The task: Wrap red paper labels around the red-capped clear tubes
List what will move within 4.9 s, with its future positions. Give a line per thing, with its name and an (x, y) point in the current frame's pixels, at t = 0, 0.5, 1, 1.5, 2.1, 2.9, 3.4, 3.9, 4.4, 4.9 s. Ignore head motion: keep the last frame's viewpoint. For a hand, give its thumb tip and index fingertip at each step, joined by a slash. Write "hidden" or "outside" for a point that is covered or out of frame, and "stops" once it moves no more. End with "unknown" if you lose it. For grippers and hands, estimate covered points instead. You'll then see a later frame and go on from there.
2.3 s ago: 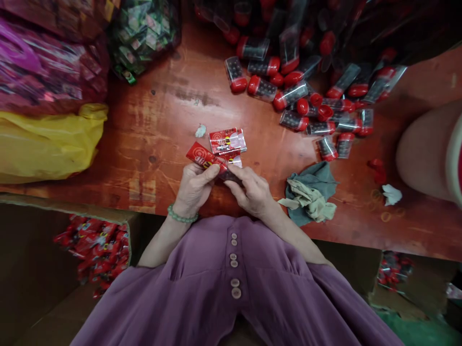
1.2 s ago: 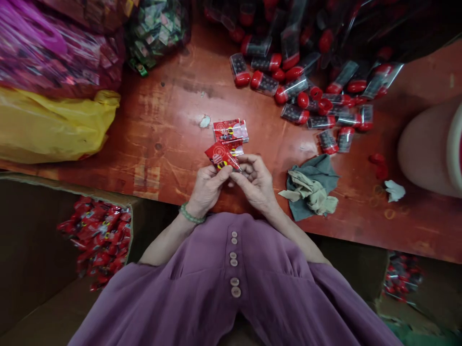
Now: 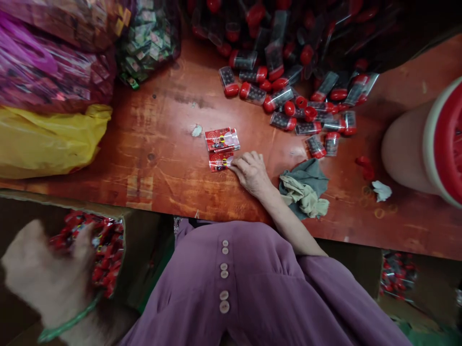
red-capped clear tube: (315, 147) (315, 147) (318, 145) (283, 147) (262, 173) (260, 178) (247, 188) (246, 195) (243, 194) (240, 183)
red printed label sleeve: (220, 162) (226, 161) (230, 165) (234, 169) (231, 171) (229, 189) (225, 190) (224, 196) (223, 192) (220, 174)
right hand: (231, 166)/(230, 164) (232, 169)/(234, 170) (308, 150)/(315, 140) (278, 149)/(285, 130) (260, 173)/(262, 157) (260, 183)/(266, 169) (250, 193)/(247, 185) (249, 197)/(240, 193) (238, 199)/(224, 191) (238, 181)/(231, 172)

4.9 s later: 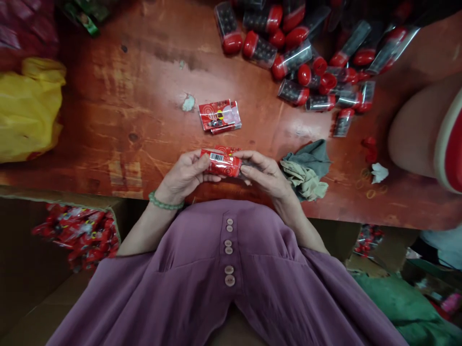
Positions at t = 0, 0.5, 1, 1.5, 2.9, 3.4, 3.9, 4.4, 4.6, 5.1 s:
red-capped clear tube: (242, 170) (237, 159) (236, 157) (235, 156) (241, 152) (242, 154) (242, 152) (236, 154) (236, 154) (231, 145)
red printed label sleeve: (220, 162) (211, 150) (214, 149) (211, 144) (218, 141) (221, 144) (222, 137) (211, 132) stops
left hand: (219, 160)/(225, 159) (227, 152)/(223, 155) (231, 150)/(226, 158) (228, 141)/(221, 147) (233, 140)/(231, 147) (239, 151)/(235, 158) (230, 147)/(233, 149) (229, 144)/(228, 147) (232, 146)/(231, 150) (234, 142)/(232, 134)
right hand: (240, 168)/(231, 158) (231, 161)/(226, 144) (232, 163)/(228, 143) (229, 162)/(228, 145) (237, 152)/(232, 142) (237, 155)/(234, 144) (238, 156)/(237, 139) (231, 161)/(230, 144) (232, 160)/(231, 143) (232, 159)/(227, 144)

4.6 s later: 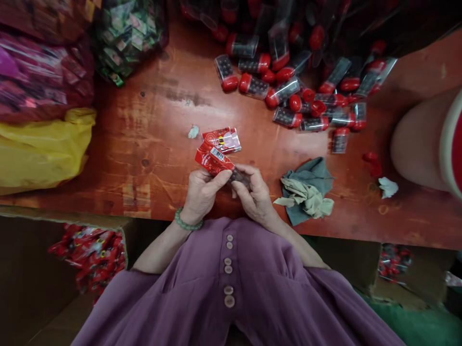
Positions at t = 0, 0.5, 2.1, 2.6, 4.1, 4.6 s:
red-capped clear tube: (287, 118) (287, 118) (287, 118) (287, 118) (270, 186) (257, 196)
red printed label sleeve: hidden (235, 158) (228, 175) (237, 175) (235, 193) (234, 201)
left hand: (231, 171)/(232, 173) (232, 169)/(232, 160) unknown
right hand: (233, 182)/(232, 166) (233, 181)/(228, 169) (232, 183)/(232, 174) (237, 178)/(236, 178) (266, 191)/(275, 167) (254, 199)/(250, 189)

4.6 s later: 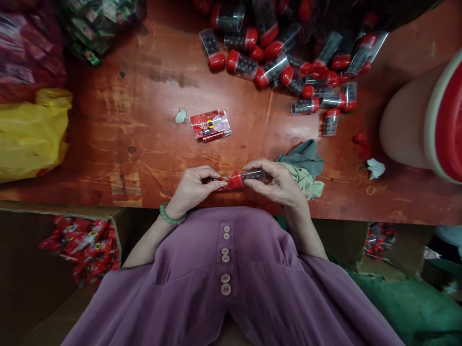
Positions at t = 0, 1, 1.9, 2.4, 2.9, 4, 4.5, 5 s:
red-capped clear tube: (247, 178) (245, 182) (238, 170) (229, 167) (226, 169) (210, 164) hidden hidden
red printed label sleeve: (224, 184) (225, 189) (214, 166) (210, 161) (203, 160) (201, 162) hidden hidden
pale green rag: (305, 182) (305, 182) (305, 182) (305, 182) (305, 182) (305, 182) (305, 182) (289, 177)
left hand: (227, 183)/(223, 183) (228, 184)/(227, 192) (219, 170)/(221, 170) (219, 165)/(218, 169) (219, 164)/(215, 163) (215, 162)/(219, 161) unknown
right hand: (244, 181)/(240, 172) (244, 190)/(226, 176) (232, 172)/(222, 162) (226, 171)/(220, 158) (219, 170)/(215, 157) (212, 172)/(226, 171) (240, 187)/(242, 186) (295, 179)/(293, 170)

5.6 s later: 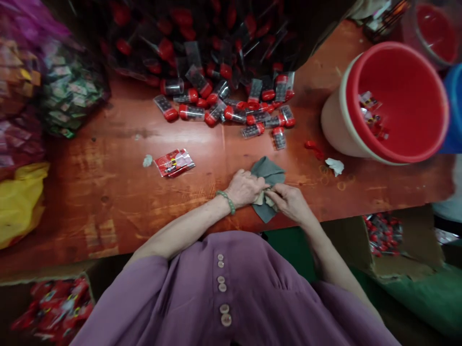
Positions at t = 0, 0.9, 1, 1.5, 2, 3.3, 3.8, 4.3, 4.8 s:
red-capped clear tube: (279, 138) (279, 139) (268, 144) (206, 161) (194, 160) (209, 197) (206, 199) (200, 197) (184, 205)
red printed label sleeve: (174, 162) (179, 161) (177, 161) (177, 161) (174, 159) (180, 195) (191, 201) (173, 199) (158, 199)
left hand: (267, 187)/(256, 187) (182, 171)/(186, 165) (182, 170)/(186, 166) (180, 167)/(182, 163) (176, 164)/(180, 166) (185, 205)/(191, 202) (194, 211)/(194, 205) (175, 211)/(155, 181) (170, 201)/(177, 205)
right hand: (266, 192)/(275, 203) (267, 146)/(274, 139) (258, 151)/(269, 141) (201, 170)/(204, 158) (196, 166)/(187, 155) (205, 194)/(196, 191) (200, 201)/(192, 196) (196, 199)/(190, 190) (186, 213)/(173, 195)

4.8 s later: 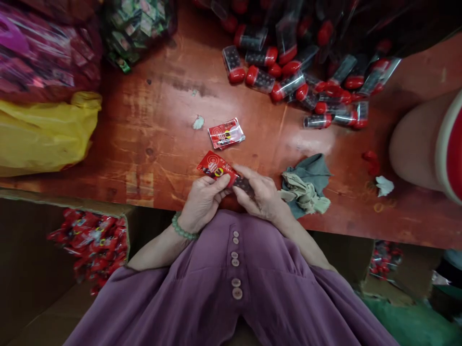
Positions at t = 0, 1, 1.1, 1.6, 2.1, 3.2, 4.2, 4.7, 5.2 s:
red-capped clear tube: (239, 182) (242, 173) (239, 173) (236, 175) (235, 174) (239, 165) (236, 162) (234, 162) (232, 160)
red printed label sleeve: (217, 167) (221, 163) (221, 161) (219, 162) (215, 156) (224, 148) (222, 147) (217, 145) (215, 139)
left hand: (235, 174)/(232, 179) (233, 166)/(234, 173) (233, 166)/(234, 172) (229, 168)/(232, 171) (225, 166)/(224, 166) (234, 158)/(234, 162) (231, 155)/(234, 157) (232, 155)/(226, 152) (223, 146)/(223, 155)
right hand: (236, 189)/(230, 167) (239, 179)/(235, 162) (236, 181)/(233, 164) (232, 181)/(233, 161) (230, 179)/(228, 164) (236, 168)/(236, 161) (235, 164)/(232, 164) (228, 168)/(231, 160) (227, 163)/(227, 160)

